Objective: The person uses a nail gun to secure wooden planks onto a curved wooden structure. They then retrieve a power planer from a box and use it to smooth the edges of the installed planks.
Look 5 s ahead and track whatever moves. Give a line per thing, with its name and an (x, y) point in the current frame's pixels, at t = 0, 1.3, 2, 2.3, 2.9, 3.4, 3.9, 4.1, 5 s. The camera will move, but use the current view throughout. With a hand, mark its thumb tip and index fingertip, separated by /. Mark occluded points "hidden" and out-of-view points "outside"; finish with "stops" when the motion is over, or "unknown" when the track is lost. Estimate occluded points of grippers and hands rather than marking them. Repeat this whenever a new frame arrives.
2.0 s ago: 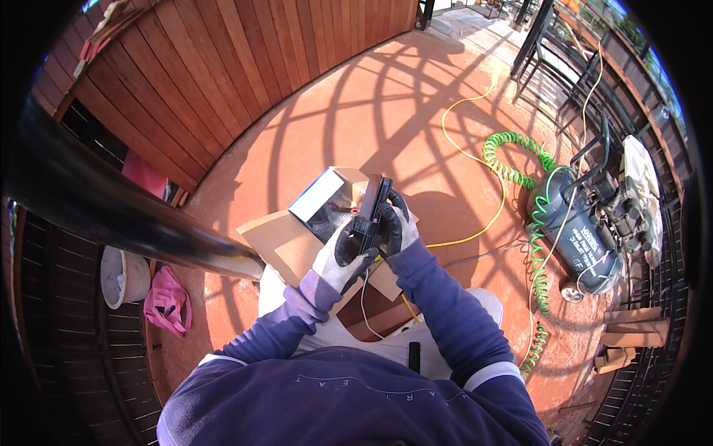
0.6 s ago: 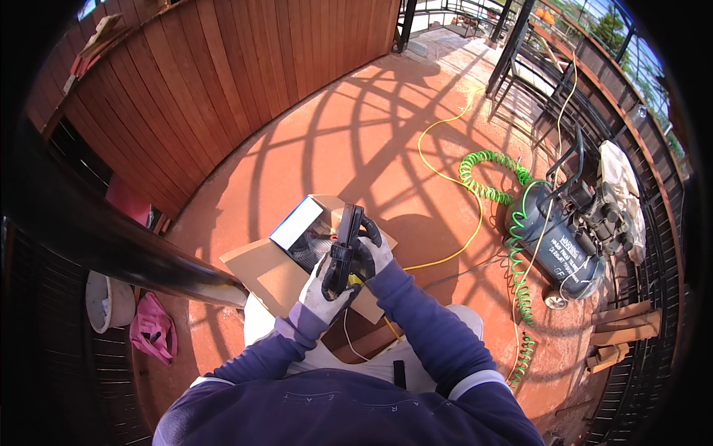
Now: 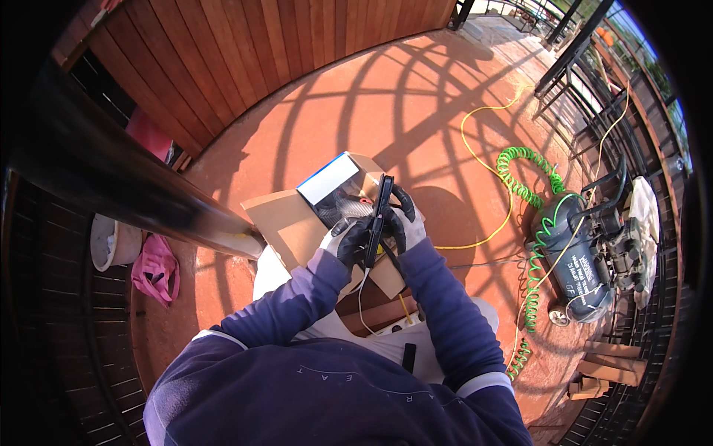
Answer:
black phone-like device with white cable: (379, 220) (361, 216) (393, 195) (376, 213) (378, 224) (357, 235) hidden hidden hidden
grey patterned bag with red trim: (343, 207) (338, 216) (359, 217) (349, 227) (348, 229) (345, 247) (343, 235) (351, 217) (353, 235)
left hand: (364, 221)/(372, 221) (333, 229)/(328, 225) (348, 228)/(355, 217) (367, 264)/(376, 247) (358, 272)/(367, 260) (359, 288)/(368, 276) (350, 269)/(357, 257) (328, 224)/(332, 218) (303, 179)/(303, 176)
right hand: (390, 208)/(388, 189) (374, 213)/(376, 206) (406, 196)/(404, 184) (399, 220)/(392, 205) (395, 227)/(391, 218) (360, 227)/(357, 223) (372, 216)/(378, 210) (379, 209)/(385, 197) (387, 227)/(396, 218)

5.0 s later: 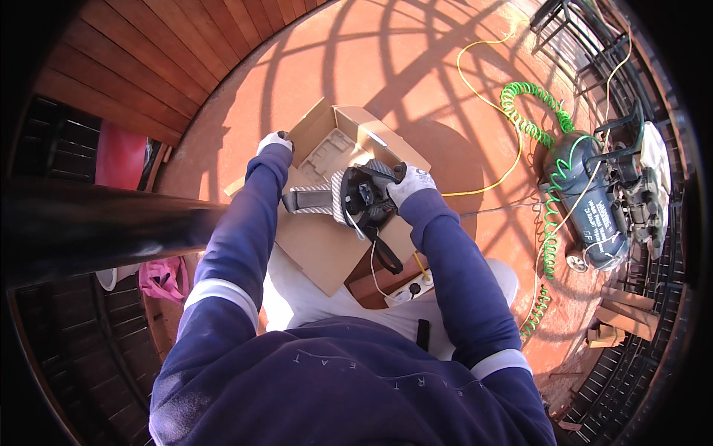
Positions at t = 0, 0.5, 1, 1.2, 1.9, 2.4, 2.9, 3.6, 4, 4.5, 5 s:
grey patterned bag with red trim: (354, 197) (357, 164) (355, 157) (353, 162) (373, 184) stops
blue and white cardboard box: (338, 184) (338, 188) (343, 183) (340, 184) (362, 187) (370, 188) (359, 188) (362, 185) (362, 180) (358, 181) (363, 187)
white power strip: (410, 290) (410, 290) (410, 290) (410, 290) (410, 290) (410, 290) (414, 284) (426, 234) (442, 228) stops
left hand: (292, 142)/(291, 139) (290, 136)/(288, 139) (291, 136)/(292, 133) (302, 155)/(301, 139) (288, 264)/(310, 233) (306, 215)/(322, 199) (310, 225)/(319, 212) (319, 215)/(333, 198) (342, 192)/(360, 174) (334, 216)/(338, 198) (338, 216)/(344, 201)
right hand: (391, 183)/(400, 171) (385, 155)/(395, 149) (336, 177)/(356, 149) (330, 180)/(347, 148) (453, 127)/(449, 116) (472, 219)/(475, 213) (422, 259)/(421, 262) (446, 194)/(441, 196) (417, 216)/(434, 208) (420, 204)/(429, 201) (430, 192)/(432, 189)

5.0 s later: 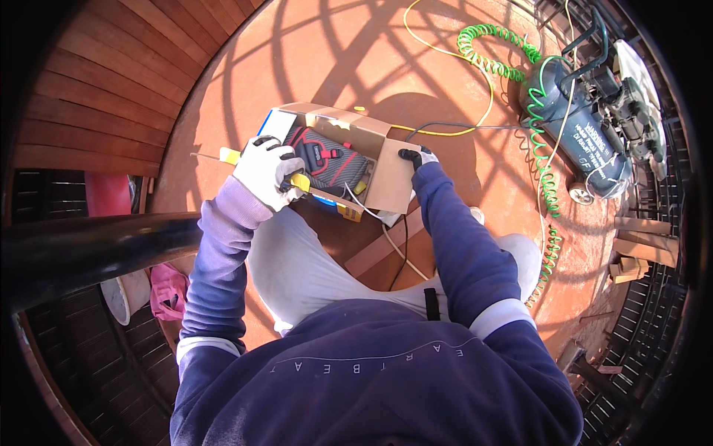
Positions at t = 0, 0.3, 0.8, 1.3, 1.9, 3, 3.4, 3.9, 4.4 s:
blue and white cardboard box: (328, 163) (328, 170) (321, 166) (331, 232) (353, 275) (350, 260) (339, 269) (339, 269) hidden
left hand: (295, 194)/(296, 178) (313, 210)/(317, 194) (299, 199)/(305, 185) (357, 348)/(366, 332) (358, 351)/(366, 340) (380, 288)/(366, 254) (372, 423)/(360, 416) outside/(390, 441) outside
right hand: (400, 151)/(402, 149) (399, 165)/(399, 162) (393, 165)/(389, 158) (433, 234)/(424, 226) (421, 270)/(414, 263) (458, 303)/(461, 284) (502, 259)/(499, 239) (362, 287)/(365, 271) (204, 414)/(205, 410)

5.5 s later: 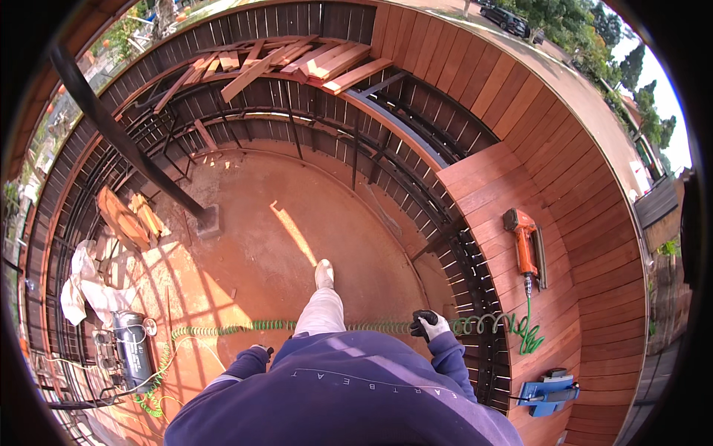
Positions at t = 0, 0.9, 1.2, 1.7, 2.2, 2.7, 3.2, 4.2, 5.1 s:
blue power planer: (548, 392) (554, 388) (540, 406) (541, 399) (522, 312) (347, 214) (285, 116) (239, 96) (204, 106)
left hand: (272, 352)/(269, 355) (300, 247)/(294, 251) (328, 234)/(324, 234) (313, 234)/(310, 235) (300, 232)/(300, 236) (212, 188)/(214, 187) (230, 98)/(236, 104) (256, 86)/(261, 93) (288, 69)/(299, 61)
right hand: (419, 318)/(415, 314) (555, 385)/(565, 398) (551, 409)/(550, 420) (561, 398)/(556, 399) (525, 332)/(526, 333) (348, 201)/(354, 201) (282, 110)/(287, 111) (220, 80)/(239, 80) (191, 92)/(207, 89)

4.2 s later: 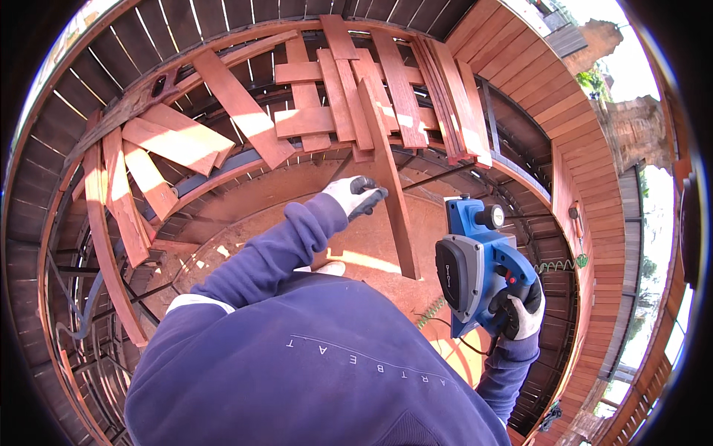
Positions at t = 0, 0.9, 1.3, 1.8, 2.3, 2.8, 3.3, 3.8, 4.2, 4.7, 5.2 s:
blue power planer: (477, 268) (437, 323) (441, 320) (439, 312) (436, 297) (431, 269) (415, 215) (413, 223) (432, 287) (409, 189) (430, 300)
long reddish wooden plank: (388, 178) (382, 153) stops
left hand: (383, 190)/(377, 189) (346, 102)/(355, 80) (346, 103)/(357, 81) (346, 103)/(357, 80) stops
right hand: (510, 295)/(515, 269) (460, 348)/(485, 319) (463, 345)/(483, 316) (460, 338)/(479, 311) (460, 328)/(476, 297) (459, 296)/(474, 261) (439, 225)/(452, 193) (435, 236)/(453, 204) (447, 321)/(466, 287) (423, 187)/(438, 162) (441, 336)/(462, 303)

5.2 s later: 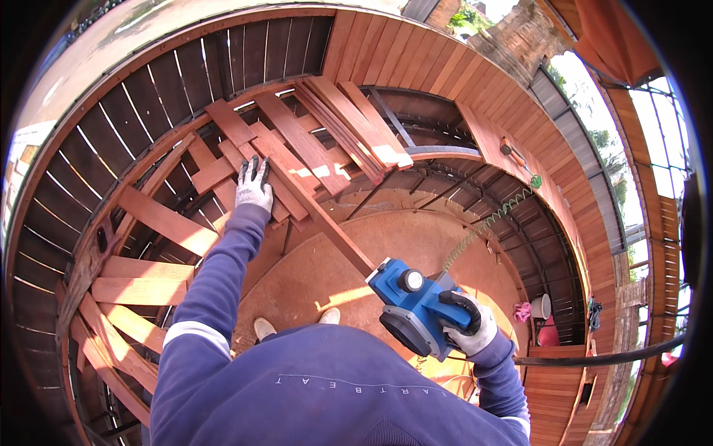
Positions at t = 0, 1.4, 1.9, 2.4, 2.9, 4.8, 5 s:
blue power planer: (419, 309) (368, 258) (389, 276) (407, 290) (327, 204) (429, 301) (410, 281)
left hand: (265, 184)/(265, 158) (267, 180)/(268, 155) (264, 175)/(253, 153) (252, 180)/(224, 171) (252, 182)/(244, 179) (267, 212)/(249, 189) (268, 213)/(250, 189)
right hand: (444, 330)/(445, 297) (395, 257)/(391, 224) (419, 282)/(415, 247) (440, 301)/(436, 268) (336, 181)/(337, 159) (461, 317)/(460, 285) (442, 291)/(437, 256)

